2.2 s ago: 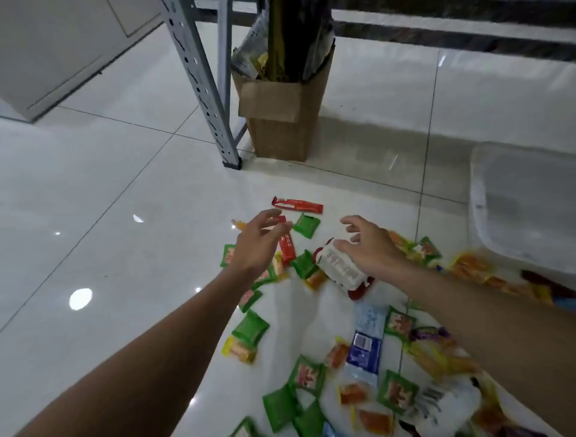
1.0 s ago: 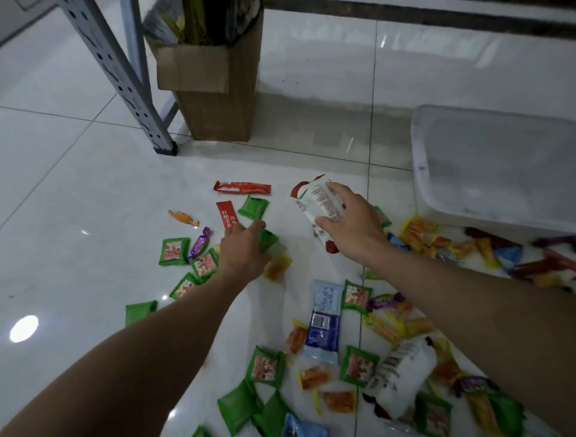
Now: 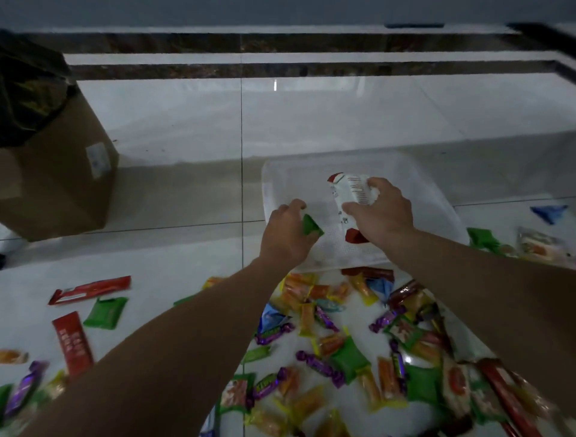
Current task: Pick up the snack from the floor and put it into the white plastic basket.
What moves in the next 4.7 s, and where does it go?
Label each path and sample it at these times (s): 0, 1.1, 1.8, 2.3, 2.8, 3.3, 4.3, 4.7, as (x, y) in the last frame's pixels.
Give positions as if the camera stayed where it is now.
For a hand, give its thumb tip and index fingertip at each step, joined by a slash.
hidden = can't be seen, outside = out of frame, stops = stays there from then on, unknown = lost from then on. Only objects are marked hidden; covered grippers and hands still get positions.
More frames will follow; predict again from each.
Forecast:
white and red snack pack: (351, 205) (343, 233) stops
green snack packet: (311, 225) (301, 248) (301, 248) (301, 248) (301, 248) (301, 248) hidden hidden
green packet and yellow candy bunch: outside outside (43, 403) (45, 401) (52, 361) (216, 252) (308, 245) (308, 245)
yellow wrapped candy: (140, 379) (140, 379) (139, 392) (128, 365) (126, 309) (288, 220) (345, 216) hidden
left hand: (317, 231)/(304, 205) outside (74, 399)/(55, 364) (62, 396)/(44, 379) (70, 357)/(56, 338) (228, 253)/(223, 238) (319, 214)/(314, 199) (205, 207)/(190, 186)
right hand: (347, 199)/(369, 174) (12, 344)/(50, 277) (121, 408)/(107, 375) (107, 380)/(117, 364) (116, 328)/(115, 309) (279, 227)/(289, 218) (347, 210)/(354, 204) (278, 206)/(290, 185)

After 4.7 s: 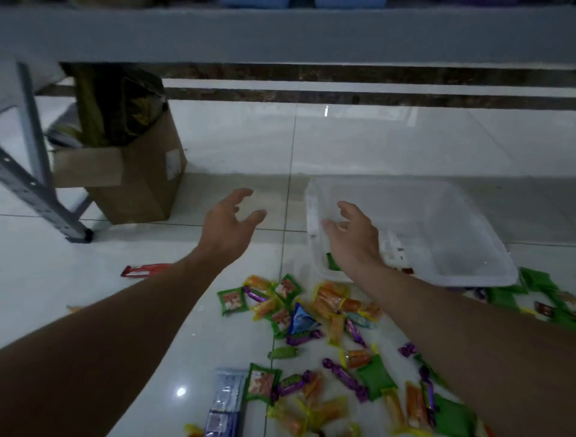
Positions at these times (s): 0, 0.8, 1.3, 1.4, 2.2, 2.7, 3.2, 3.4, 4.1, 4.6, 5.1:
green packet with picture: (63, 354) (63, 354) (63, 354) (63, 354) (72, 338) (113, 267) (288, 215) (322, 224) (355, 256) stops
red sachet and purple candy bunch: (133, 315) (133, 315) (133, 315) (133, 315) (121, 304) (163, 245) (336, 200) (384, 207) (395, 227) (384, 238) (373, 248)
left hand: (264, 208)/(253, 190) outside (36, 343)/(29, 320) (46, 346)/(40, 322) (68, 342)/(68, 318) (115, 269)/(108, 249) (292, 218)/(291, 196) (327, 229)/(330, 207) (343, 233)/(345, 215) (302, 219)/(293, 201) (143, 248)/(132, 230)
right hand: (326, 216)/(338, 199) (24, 291)/(60, 259) (80, 343)/(103, 303) (90, 343)/(113, 302) (107, 325)/(114, 305) (144, 266)/(155, 244) (323, 213)/(340, 198) (375, 221)/(389, 208) (389, 236)/(402, 226) (360, 230)/(373, 211) (218, 234)/(240, 211)

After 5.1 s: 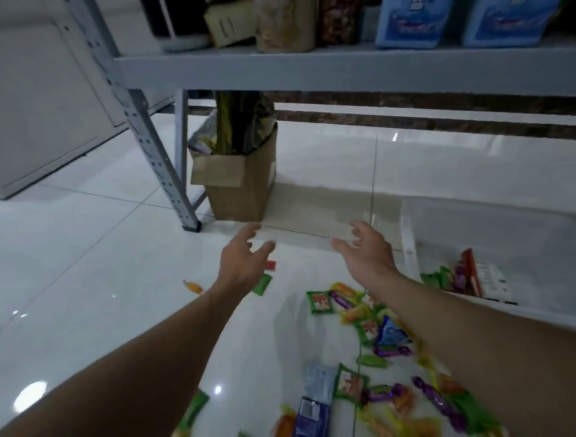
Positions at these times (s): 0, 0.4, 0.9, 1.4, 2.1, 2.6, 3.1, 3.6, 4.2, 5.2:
orange twist-wrapped candy: (193, 287) (193, 287) (193, 287) (203, 291) (224, 288) (318, 249) (417, 247) (425, 244) (429, 241) (429, 241)
red sachet and green packet bunch: (265, 276) (265, 276) (265, 276) (250, 267) (266, 276) (376, 236) (497, 240) (490, 249) (453, 263) (453, 263)
left hand: (271, 238)/(260, 222) (210, 262)/(203, 256) (197, 273)/(191, 267) (201, 293)/(202, 275) (220, 286)/(217, 286) (319, 254)/(317, 253) (437, 249)/(433, 249) (459, 239)/(446, 240) (448, 243)/(435, 222) (233, 284)/(224, 269)
right hand: (333, 235)/(349, 218) (263, 259)/(280, 239) (246, 292)/(250, 253) (254, 283)/(251, 262) (257, 289)/(266, 281) (366, 251)/(380, 244) (494, 252)/(509, 252) (494, 258)/(504, 257) (473, 236)/(487, 230) (287, 277)/(299, 255)

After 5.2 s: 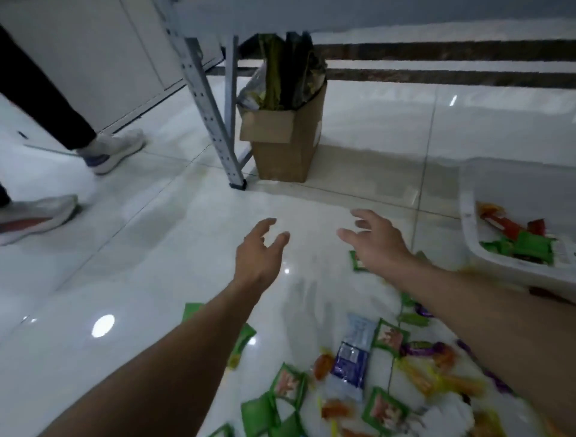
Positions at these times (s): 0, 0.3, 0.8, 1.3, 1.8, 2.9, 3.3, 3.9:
green snack packet: (192, 312) (192, 312) (192, 312) (194, 307) (209, 319) (303, 242) (382, 217) (501, 210)
pair of green snack packets: (245, 336) (245, 336) (245, 336) (235, 315) (243, 314) (358, 232) (451, 209) (560, 231)
left hand: (285, 229)/(276, 216) (233, 266)/(223, 250) (231, 343)/(208, 300) (226, 345)/(205, 303) (205, 323)/(206, 310) (309, 246)/(310, 228) (391, 221)/(397, 206) (507, 214)/(517, 202)
right hand: (337, 226)/(349, 208) (271, 268)/(281, 244) (236, 321)/(234, 285) (225, 337)/(221, 301) (234, 336)/(233, 305) (344, 245)/(355, 222) (444, 213)/(454, 197) (564, 228)/outside

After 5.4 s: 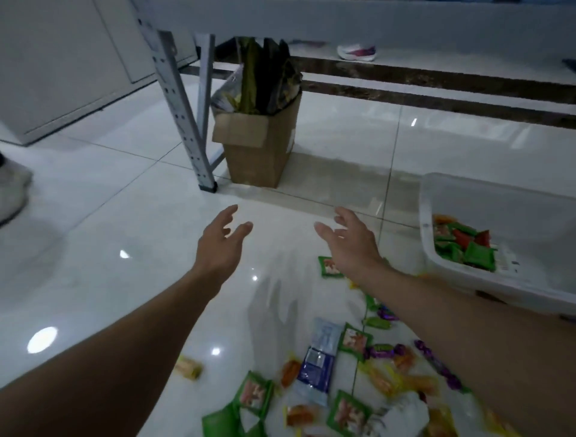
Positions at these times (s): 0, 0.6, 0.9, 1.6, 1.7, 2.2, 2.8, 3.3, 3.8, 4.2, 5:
yellow wrapped candy: (187, 367) (187, 367) (178, 364) (213, 324) (216, 321) (232, 304) (293, 265) (407, 240) (503, 232) (497, 243) hidden
green packet with picture: outside outside outside outside outside (176, 379) (251, 282) (360, 251) (462, 226) (473, 225) hidden
left hand: (247, 218)/(236, 202) (143, 308)/(131, 290) (138, 328)/(125, 306) outside/(194, 405) outside/(186, 409) (183, 384)/(173, 373) (258, 277)/(249, 272) (365, 254)/(355, 242) (467, 229)/(469, 218) (475, 222)/(471, 217) (510, 209)/(491, 186)
right hand: (318, 219)/(334, 204) (176, 343)/(190, 313) (176, 370)/(183, 356) (210, 332)/(217, 315) (214, 330)/(221, 313) (233, 317)/(239, 306) (287, 267)/(293, 261) (402, 242)/(411, 237) (496, 229)/(507, 227) (506, 236)/(522, 234) (563, 237)/outside

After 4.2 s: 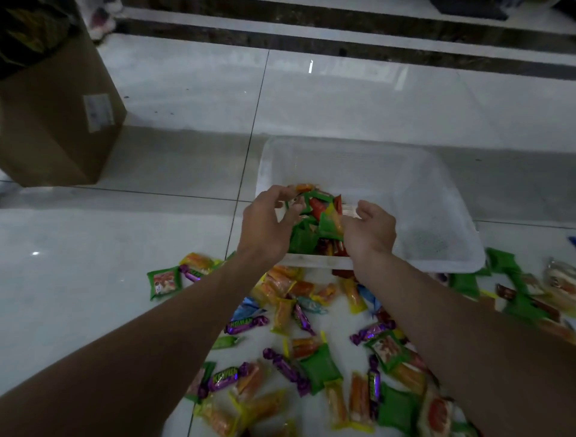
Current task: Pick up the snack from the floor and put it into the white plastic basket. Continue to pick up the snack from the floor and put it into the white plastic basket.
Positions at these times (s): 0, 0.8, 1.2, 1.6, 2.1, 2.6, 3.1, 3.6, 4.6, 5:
left hand: (299, 202)/(296, 195) (271, 208)/(262, 170) (380, 88)/(358, 54) unknown
right hand: (339, 208)/(358, 200) (341, 233)/(388, 200) outside/(569, 102) unknown

